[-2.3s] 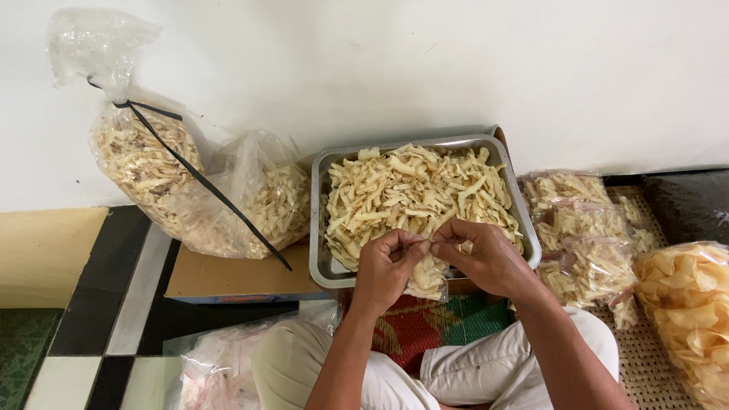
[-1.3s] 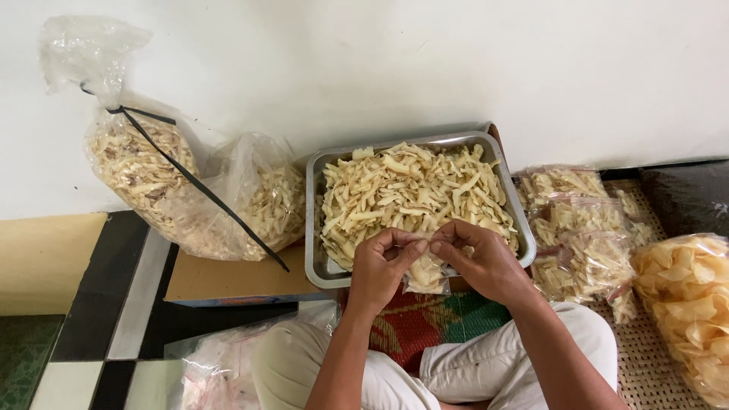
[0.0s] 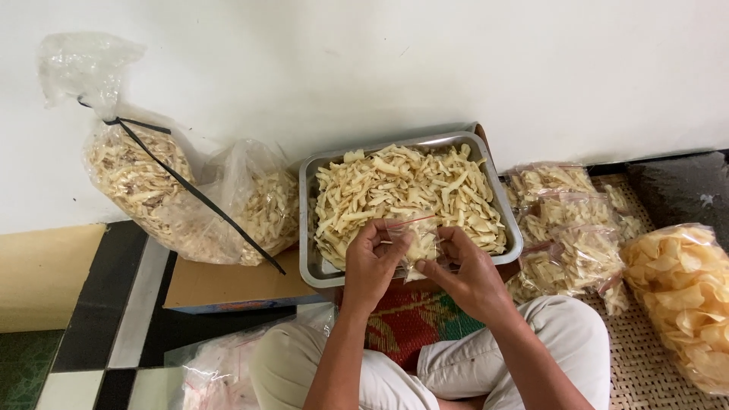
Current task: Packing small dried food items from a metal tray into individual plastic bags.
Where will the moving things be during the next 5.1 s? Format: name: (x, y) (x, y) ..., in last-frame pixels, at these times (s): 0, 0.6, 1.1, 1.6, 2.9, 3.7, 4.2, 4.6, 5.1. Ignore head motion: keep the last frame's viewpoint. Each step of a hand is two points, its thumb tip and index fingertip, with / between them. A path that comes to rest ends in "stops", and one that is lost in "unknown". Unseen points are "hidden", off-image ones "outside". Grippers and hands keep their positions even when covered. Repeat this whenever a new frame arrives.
small zip bag filled with dried chips: (417, 241) (431, 234) (566, 251) (661, 283) (637, 290) (606, 299) stops
left hand: (407, 233)/(404, 226) (408, 237)/(394, 216) (454, 314)/(454, 309) (463, 318)/(464, 317) (462, 321)/(461, 320) (460, 317)/(459, 320) (437, 308)/(441, 317) (395, 308)/(403, 313) (384, 307)/(392, 312)
right hand: (420, 264)/(430, 239) (440, 256)/(447, 241) (523, 285)/(534, 265) (634, 321)/(637, 310) (608, 303)/(617, 313) (623, 323)/(631, 345) (560, 319)/(558, 322) (438, 330)/(444, 332) (419, 335)/(418, 324)

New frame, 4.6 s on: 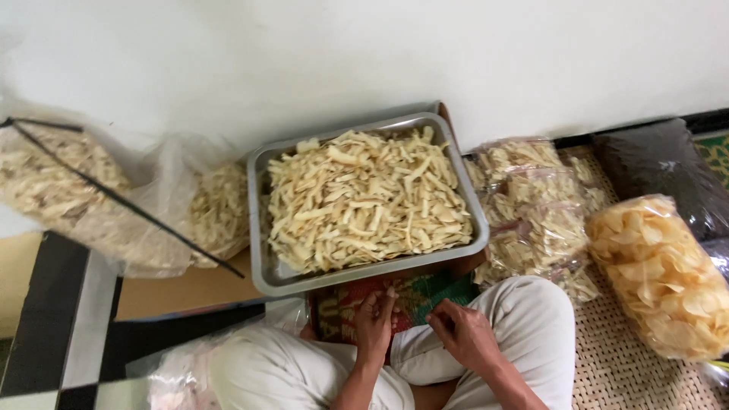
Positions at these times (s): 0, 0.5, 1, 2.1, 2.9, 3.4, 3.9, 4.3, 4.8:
small clear zip bag with red seal: hidden hidden hidden hidden (402, 293) (418, 292) (427, 295) (417, 291) (410, 285)
left hand: (390, 293)/(397, 299) (379, 292)/(386, 298) (373, 288)/(382, 288) (363, 283)/(370, 280) (381, 283)/(389, 288) (410, 288)/(402, 272) (416, 296)/(414, 287) (402, 286)/(403, 289) (400, 288)/(398, 283)
right hand: (432, 320)/(437, 322) (412, 322)/(412, 310) (385, 315)/(389, 316) (387, 307)/(383, 297) (423, 299)/(415, 285) (439, 290)/(435, 293) (445, 290)/(441, 280) (445, 288)/(437, 290) (418, 310)/(413, 310)

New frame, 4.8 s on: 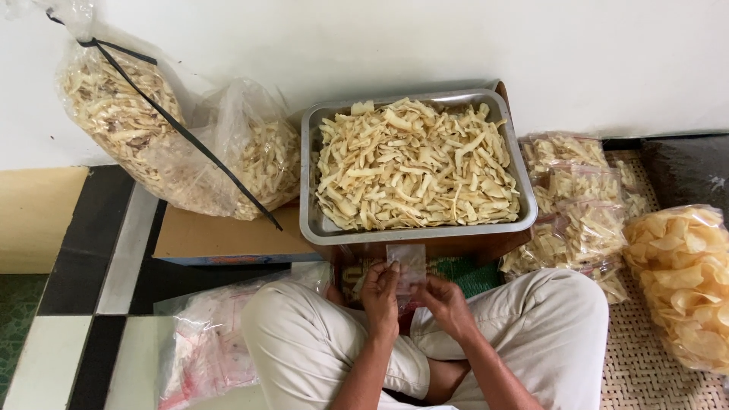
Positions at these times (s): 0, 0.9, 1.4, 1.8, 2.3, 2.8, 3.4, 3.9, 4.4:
small clear zip bag with red seal: (407, 269) (422, 284) (427, 282) (422, 284) stops
left hand: (397, 271)/(395, 267) (424, 285)/(424, 274) (422, 282)/(422, 278) (419, 281)/(414, 285) (418, 279)/(416, 277) (412, 277)/(413, 277) (413, 277)/(412, 275) (413, 276)/(414, 282) (412, 276)/(413, 286)
right hand: (415, 292)/(410, 293) (432, 287)/(436, 264) (435, 281)/(438, 261) (432, 283)/(432, 265) (430, 277)/(428, 275) (430, 285)/(431, 281) (432, 286)/(430, 288) (427, 291)/(427, 284) (429, 289)/(435, 292)

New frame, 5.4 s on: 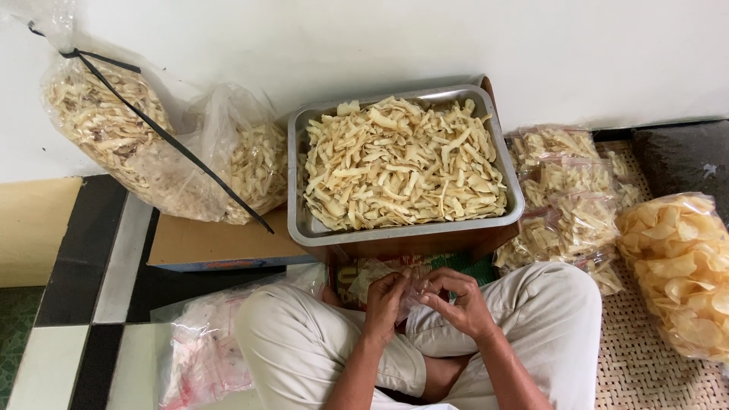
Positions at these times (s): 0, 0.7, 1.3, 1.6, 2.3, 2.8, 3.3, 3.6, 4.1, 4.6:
small clear zip bag with red seal: (413, 287) (414, 286) (418, 286) (419, 283) (416, 243) (410, 206) (400, 193) (400, 202) (399, 203) (405, 198)
left hand: (406, 274)/(411, 288) (405, 273)/(407, 291) (404, 274)/(405, 281) (401, 272)/(403, 280) (443, 268)/(436, 230) (436, 213)/(425, 198) (430, 207)/(424, 194) (428, 215)/(420, 200) (421, 214)/(420, 200) (427, 208)/(424, 197)
right hand: (419, 300)/(426, 301) (425, 293)/(430, 293) (439, 282)/(437, 280) (442, 284)/(437, 281) (412, 267)/(427, 259) (443, 189)/(439, 185) (421, 181)/(418, 163) (410, 203)/(405, 198) (408, 208)/(410, 204) (473, 151)/(480, 134)

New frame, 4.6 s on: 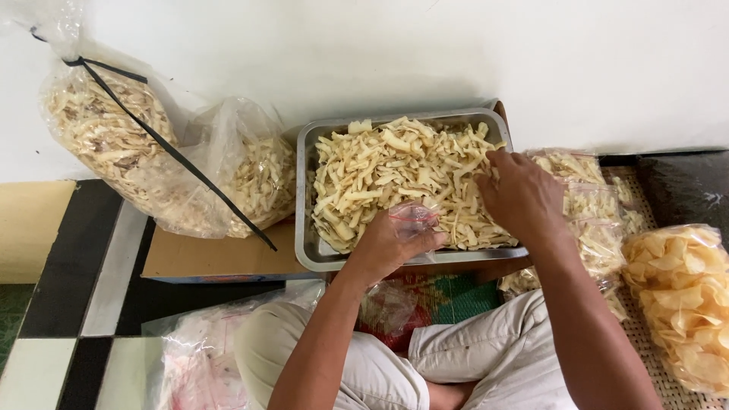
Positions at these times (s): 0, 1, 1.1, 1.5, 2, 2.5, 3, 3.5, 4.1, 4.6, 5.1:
handful of dried chip strips: hidden (445, 200) (448, 202) (462, 197) (467, 192) (444, 209) (441, 215) (441, 215) (448, 219) (434, 215) (444, 225)
right hand: (483, 177)/(491, 160) (442, 208)/(448, 196) (442, 212)/(448, 197) (443, 200)/(442, 193) (445, 193)/(441, 186) (438, 205)/(434, 198) (427, 218)/(423, 209) (432, 216)/(422, 211) (434, 225)/(423, 218) (430, 218)/(425, 214) (419, 224)/(421, 223)

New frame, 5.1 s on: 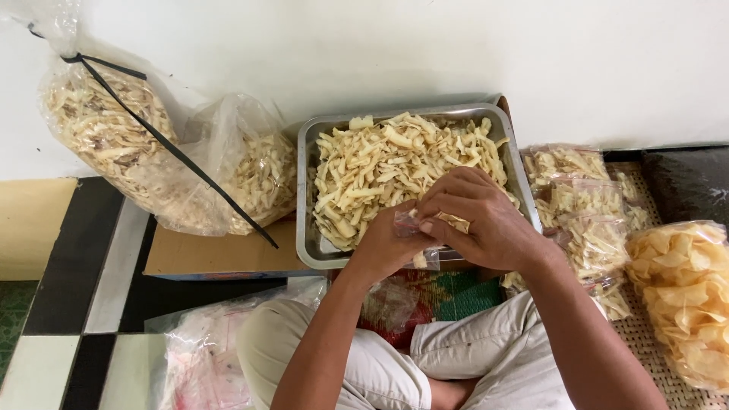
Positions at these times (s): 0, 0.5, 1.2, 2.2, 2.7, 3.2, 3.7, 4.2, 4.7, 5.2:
handful of dried chip strips: (449, 222) (420, 259) (416, 253) (417, 256) (418, 261) (418, 261) (422, 261) (421, 261) (414, 257) (413, 257)
handful of dried chip strips: hidden hidden (455, 205) (478, 188) (438, 212) (430, 213) (437, 217) (429, 251) (419, 246) (419, 247)
left hand: (436, 235)/(436, 229) (433, 231)/(431, 231) (437, 225)/(431, 223) (440, 228)/(434, 225) (445, 238)/(438, 238) (441, 243)/(441, 229) (437, 240)/(443, 218) (433, 233)/(435, 227) (439, 221)/(435, 223) (438, 220)/(437, 222)
right hand: (423, 222)/(425, 220) (417, 231)/(419, 230) (450, 212)/(446, 197) (459, 185)/(457, 179) (437, 211)/(436, 203) (426, 215)/(424, 208) (427, 215)/(414, 213) (421, 231)/(425, 233) (448, 205)/(446, 191) (442, 216)/(446, 204)

